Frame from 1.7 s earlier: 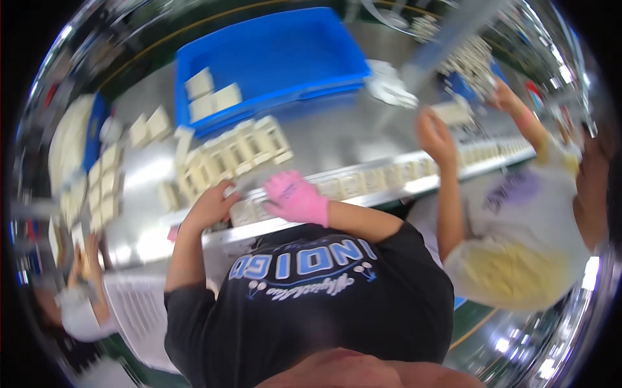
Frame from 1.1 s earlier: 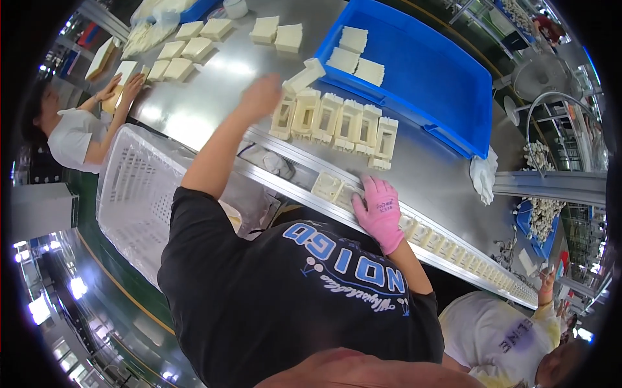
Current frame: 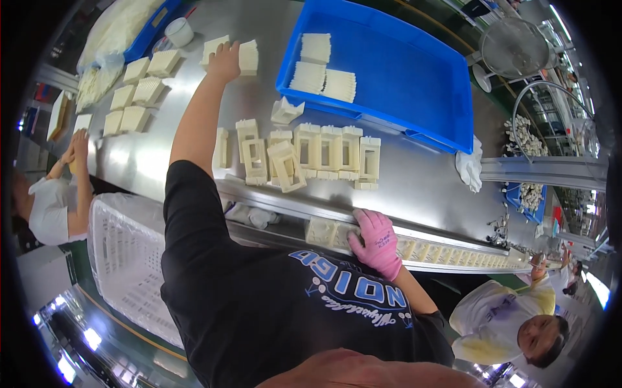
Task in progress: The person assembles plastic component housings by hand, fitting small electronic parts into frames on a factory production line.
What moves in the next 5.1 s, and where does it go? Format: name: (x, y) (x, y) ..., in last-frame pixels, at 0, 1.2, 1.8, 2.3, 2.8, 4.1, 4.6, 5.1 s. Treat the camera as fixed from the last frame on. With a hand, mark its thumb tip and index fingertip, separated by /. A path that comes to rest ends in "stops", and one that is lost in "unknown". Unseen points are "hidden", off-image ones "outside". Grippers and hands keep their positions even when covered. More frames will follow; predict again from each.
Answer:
cream plastic frame housing: (369, 160) (369, 160) (369, 160) (369, 160) (369, 160) (396, 179) (401, 176) (402, 183)
cream plastic insert block: (248, 63) (246, 39) (411, 164) (406, 187) stops
cream plastic insert block: (248, 50) (253, 35) (405, 153) (414, 162) (419, 184) (426, 190) stops
left hand: (234, 64)/(237, 44) (266, 47)/(238, 35) (411, 173)/(404, 166) (375, 165)/(375, 153) (335, 185)/(335, 168) (397, 180)/(393, 172) (397, 179)/(399, 164) (400, 185)/(399, 173)
right hand: (354, 233)/(359, 211) (341, 230)/(352, 220) (408, 169)/(423, 154) (412, 169)/(419, 161) (421, 183)/(431, 167) (404, 190)/(409, 181) (402, 190)/(418, 180) (407, 204)/(408, 181)

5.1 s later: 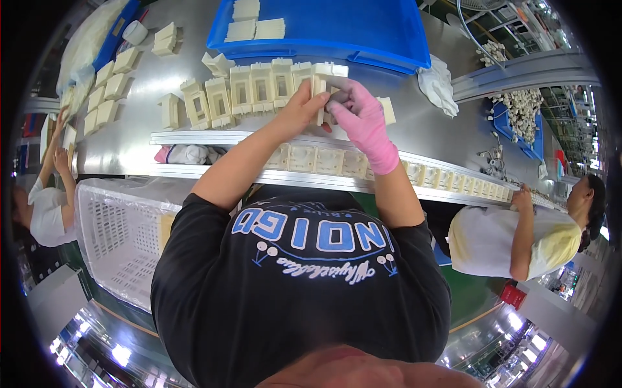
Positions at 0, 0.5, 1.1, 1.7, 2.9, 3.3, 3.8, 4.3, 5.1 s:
cream plastic frame housing: (329, 89) (318, 97) (204, 148) (261, 149) hidden hidden hidden hidden hidden
left hand: (325, 91)/(330, 84) (323, 105)/(326, 99) (204, 126)/(204, 127) (251, 141)/(248, 119) (331, 164)/(337, 143) (337, 162)/(342, 141) (341, 161)/(345, 141) (378, 178)/(382, 152) (388, 186)/(380, 159)
right hand: (334, 106)/(330, 82) (337, 97)/(341, 62) (216, 149)/(220, 131) (324, 144)/(332, 125) (457, 126)/(464, 115) (494, 137)/(494, 136) (493, 152)/(492, 152) (499, 142)/(500, 142) (519, 129)/(525, 132)

